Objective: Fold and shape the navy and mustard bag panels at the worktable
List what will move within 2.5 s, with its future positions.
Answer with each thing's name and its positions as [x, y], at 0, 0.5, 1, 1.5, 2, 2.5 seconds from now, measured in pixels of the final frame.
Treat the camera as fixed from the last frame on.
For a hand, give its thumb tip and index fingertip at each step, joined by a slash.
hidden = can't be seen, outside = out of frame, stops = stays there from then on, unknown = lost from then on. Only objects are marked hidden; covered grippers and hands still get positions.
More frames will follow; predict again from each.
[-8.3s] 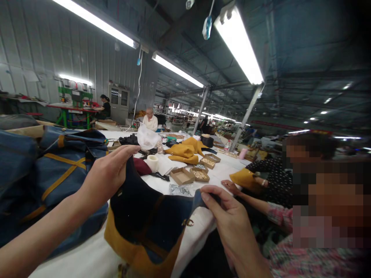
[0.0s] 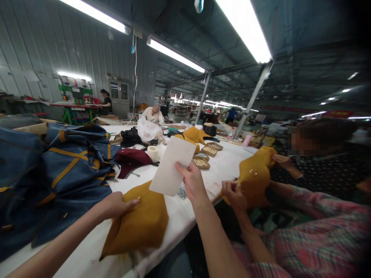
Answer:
navy and mustard leather bag: [138, 220] [141, 220] [142, 221] [147, 225] [162, 225] [158, 227]
white rectangular stiffener board: [172, 167] [172, 168] [170, 160] [146, 197] [150, 210] [155, 211]
left hand: [139, 199]/[124, 203] [140, 189]/[127, 197] [136, 192]/[130, 196] [190, 223]/[194, 220] [196, 261]/[189, 266] [144, 245]/[142, 229]
right hand: [177, 163]/[179, 160] [176, 164]/[177, 161] [174, 154]/[176, 152] [157, 202]/[150, 199] [163, 219]/[161, 213] [164, 214]/[159, 211]

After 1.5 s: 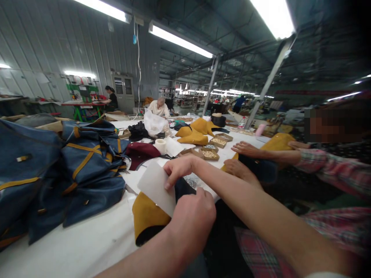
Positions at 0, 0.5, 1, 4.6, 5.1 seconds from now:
navy and mustard leather bag: [159, 212] [173, 212] [169, 214] [166, 205] [153, 198]
white rectangular stiffener board: [157, 187] [161, 199] [166, 200] [157, 213] [146, 212]
left hand: [201, 211]/[204, 207] [208, 244]/[201, 248] [157, 230]/[154, 216] [165, 184]/[149, 201] [138, 179]/[120, 202]
right hand: [167, 191]/[161, 189] [174, 208]/[172, 202] [175, 202]/[170, 200] [172, 210]/[170, 214] unknown

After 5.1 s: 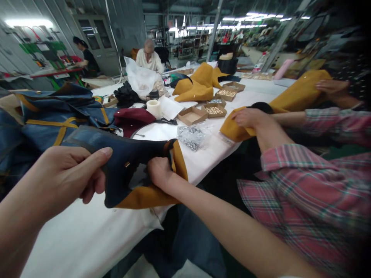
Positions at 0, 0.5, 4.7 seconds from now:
navy and mustard leather bag: [142, 171] [136, 172] [156, 177]
white rectangular stiffener board: [145, 181] [134, 182] hidden
left hand: [112, 154]/[98, 183] [104, 155]/[94, 184] [155, 198]/[165, 192]

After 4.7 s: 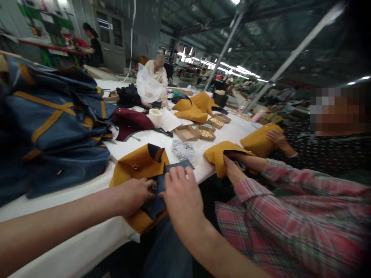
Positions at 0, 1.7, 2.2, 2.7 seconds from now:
navy and mustard leather bag: [148, 184] [160, 192] [159, 188] [158, 184]
white rectangular stiffener board: hidden [163, 198] [165, 194] [166, 190]
left hand: [141, 206]/[152, 201] [146, 209]/[174, 199] unknown

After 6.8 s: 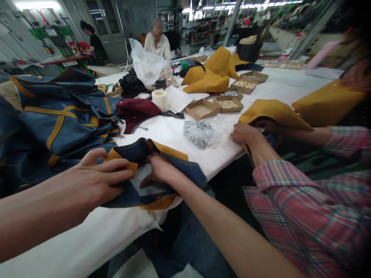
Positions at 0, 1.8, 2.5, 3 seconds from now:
white rectangular stiffener board: [146, 181] hidden [157, 177] [156, 180]
left hand: [108, 189]/[120, 195] [144, 213]/[138, 200] [155, 211]/[147, 192] [146, 186]/[151, 188]
right hand: [142, 187]/[146, 164] [138, 166]/[142, 164] [164, 187]/[171, 171] [166, 191]/[172, 174]

